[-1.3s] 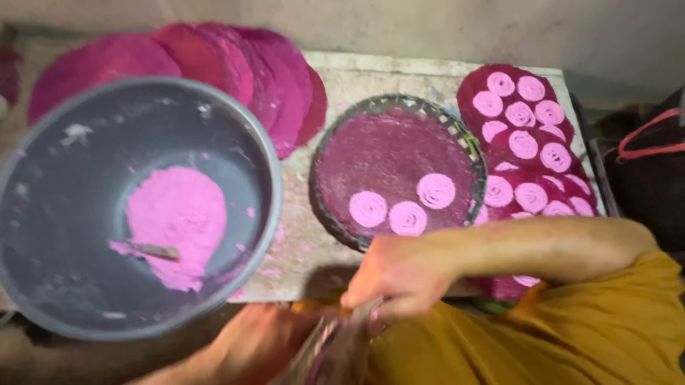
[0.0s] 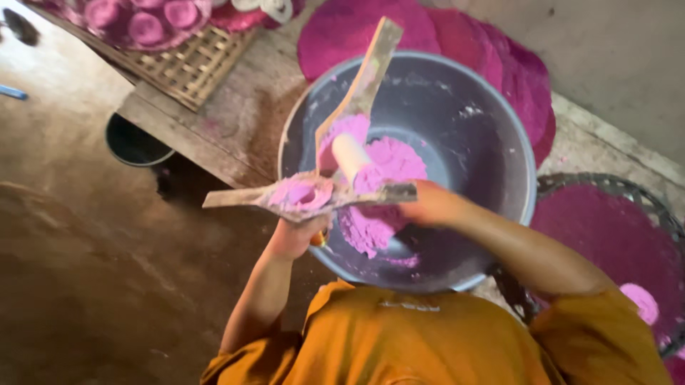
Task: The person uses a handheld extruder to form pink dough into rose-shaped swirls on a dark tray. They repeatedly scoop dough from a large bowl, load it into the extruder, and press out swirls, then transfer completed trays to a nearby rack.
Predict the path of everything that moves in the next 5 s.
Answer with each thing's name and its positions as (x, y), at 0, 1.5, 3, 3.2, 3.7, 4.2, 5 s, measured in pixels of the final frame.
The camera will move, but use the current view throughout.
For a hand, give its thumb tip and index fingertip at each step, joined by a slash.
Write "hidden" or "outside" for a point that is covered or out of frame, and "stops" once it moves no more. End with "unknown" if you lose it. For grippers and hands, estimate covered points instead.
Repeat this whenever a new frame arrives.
wooden dough extruder press: (321, 182) (366, 155) (319, 132) (313, 134) (306, 117) (308, 123) (376, 157)
flat wooden scooping stick: hidden (425, 172) (360, 137) (347, 150) (359, 171) (376, 174) (366, 175)
left hand: (326, 217)/(325, 188) (368, 187)/(357, 128) (336, 157)/(318, 122) (334, 156)/(323, 135) (321, 135)/(308, 112) (325, 148)/(297, 108) (381, 197)/(378, 175)
right hand: (399, 205)/(392, 197) (406, 193)/(396, 174) (422, 191)/(382, 141) (400, 198)/(372, 162) (394, 205)/(380, 183) (409, 203)/(392, 190) (453, 165)/(442, 116)

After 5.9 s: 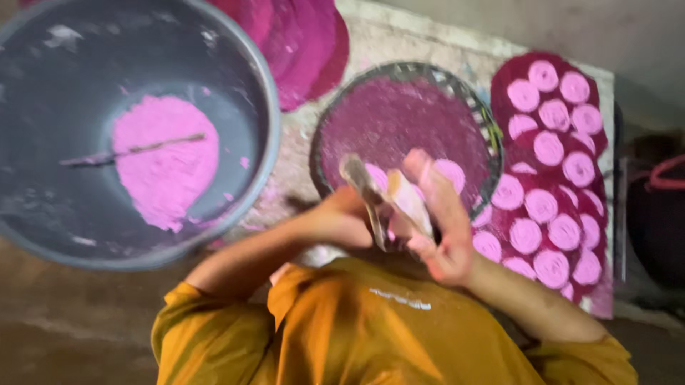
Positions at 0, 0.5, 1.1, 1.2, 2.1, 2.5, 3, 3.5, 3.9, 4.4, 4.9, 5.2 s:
wooden dough extruder press: (394, 212) (479, 166) (428, 157) (416, 162) (408, 151) (401, 150) (400, 149) (390, 140) (428, 147) (454, 140) (482, 161) (495, 174)
left hand: (402, 237)/(411, 215) (332, 119)/(312, 98) (373, 116)/(373, 97) (348, 86)/(390, 80) (318, 85)/(344, 94) (314, 79)/(344, 91) (314, 78)/(345, 90) (309, 67)/(335, 80) (352, 78)/(378, 89) (396, 174)/(400, 162) (378, 151)/(383, 146) (369, 154)/(373, 152)
right hand: (416, 241)/(420, 179) (520, 219)/(449, 200) (473, 185)/(438, 203) (459, 182)/(435, 213) (440, 166)/(440, 198) (439, 168)/(433, 197) (437, 166)/(434, 200) (424, 158)/(424, 190) (465, 168)/(457, 189) (484, 166)/(461, 180) (504, 195)/(467, 198) (513, 208)/(471, 206)

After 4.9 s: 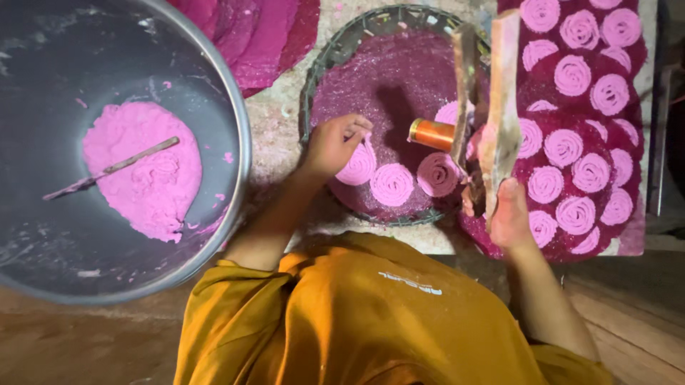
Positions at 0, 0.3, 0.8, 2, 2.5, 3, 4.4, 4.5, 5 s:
wooden dough extruder press: (487, 137) (505, 149) (496, 139) (440, 128) (448, 120) (446, 123) (511, 91) (524, 89) (560, 80)
pink dough swirl: hidden hidden hidden (406, 152) (406, 152) (406, 152) (403, 146) (405, 146) (183, 132)
left hand: (363, 135)/(368, 127) (352, 141)/(357, 137) (346, 132)/(363, 113) (363, 58)/(373, 72) (370, 44)/(381, 59) (371, 45)/(379, 64) (408, 158)/(408, 118) (405, 157)/(411, 123) (200, 145)/(184, 105)
right hand: (514, 182)/(472, 181) (527, 193)/(477, 188) (523, 181)/(475, 178) (478, 142)/(476, 155) (487, 133)/(482, 151) (485, 136)/(481, 151) (529, 124)/(502, 137) (542, 129)/(509, 144) (559, 139)/(514, 134)

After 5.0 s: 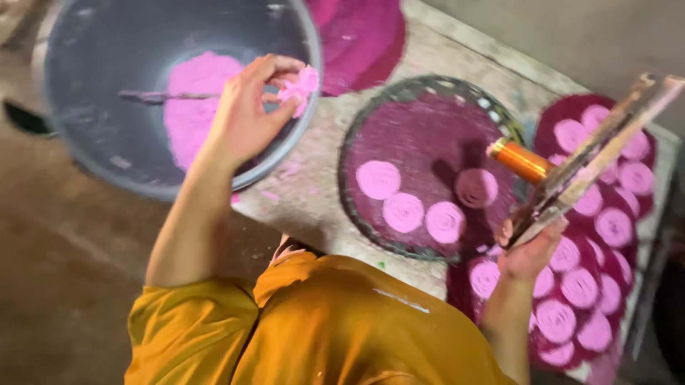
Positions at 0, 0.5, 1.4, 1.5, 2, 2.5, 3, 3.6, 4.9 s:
wooden dough extruder press: (573, 176) (189, 195) outside outside outside outside outside outside (49, 124)
flat wooden scooping stick: (182, 96) (182, 96) (182, 96) (182, 96) (182, 96) (182, 96) (148, 109) (226, 88) (130, 103)
left hand: (295, 107)/(299, 75) (179, 203)/(174, 156) outside/(9, 180) outside/(17, 157) (21, 150)/outside (33, 155)/(11, 136) (26, 123)/(16, 113) (37, 126)/(25, 119) (72, 145)/(63, 112)
right hand: (562, 222)/(525, 210) (230, 226)/(240, 178) (116, 73)/(96, 72) (86, 46)/(44, 18) (168, 186)/(160, 159) (148, 194)/(118, 169) (135, 113)/(129, 101) (179, 95)/(181, 88) (60, 138)/(60, 132)

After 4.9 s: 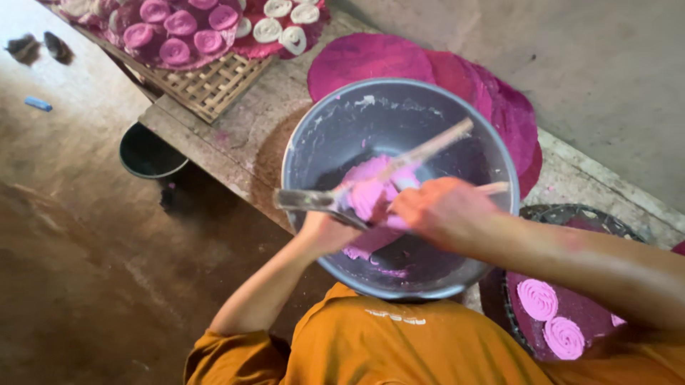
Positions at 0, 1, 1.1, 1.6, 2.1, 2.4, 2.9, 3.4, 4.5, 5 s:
wooden dough extruder press: (359, 195) (359, 188) (334, 175) (343, 178) (311, 137) (319, 134) (354, 148) (539, 288) outside (664, 295)
flat wooden scooping stick: (449, 195) (418, 215) (443, 204) (423, 197) (354, 198) (358, 171) (372, 188) (383, 202) stops
left hand: (375, 214)/(367, 187) (364, 200)/(361, 159) (348, 184)/(338, 151) (359, 188)/(344, 153) (325, 150)/(316, 130) (340, 148)/(318, 116) (355, 192)/(368, 183) (516, 300)/(507, 273) (649, 237)/(671, 235) (601, 215)/(616, 224)
right hand: (415, 215)/(413, 210) (396, 213)/(400, 204) (435, 209)/(428, 202) (404, 206)/(398, 196) (377, 208)/(364, 182) (375, 189)/(366, 165) (418, 162)/(415, 118) (649, 349)/(646, 325) outside/(680, 374) outside/(669, 354)

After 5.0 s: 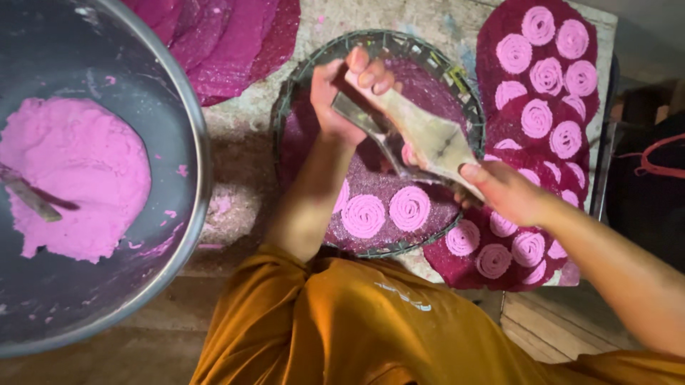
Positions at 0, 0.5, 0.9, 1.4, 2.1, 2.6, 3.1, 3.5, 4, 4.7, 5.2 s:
wooden dough extruder press: (428, 147) (438, 143) (438, 154) (470, 119) (475, 124) (421, 141) (410, 137) (420, 129) (426, 128) (413, 150) (399, 130)
left hand: (330, 63)/(350, 72) (329, 56)/(355, 65) (323, 52)/(358, 62) (380, 158)/(386, 133) (218, 146)/(224, 88) (324, 51)/(346, 65) (305, 43)/(329, 60) (310, 24)/(343, 43) (310, 22)/(344, 42) (299, 37)/(332, 56) (286, 10)/(321, 33)
right hand: (464, 167)/(453, 194) (478, 168)/(467, 191) (481, 179)/(459, 199) (508, 160)/(470, 161) (510, 168)/(463, 142) (462, 162)/(448, 191) (447, 161)/(437, 182) (457, 156)/(445, 180) (458, 158)/(449, 185) (451, 171)/(446, 203) (436, 154)/(436, 185)

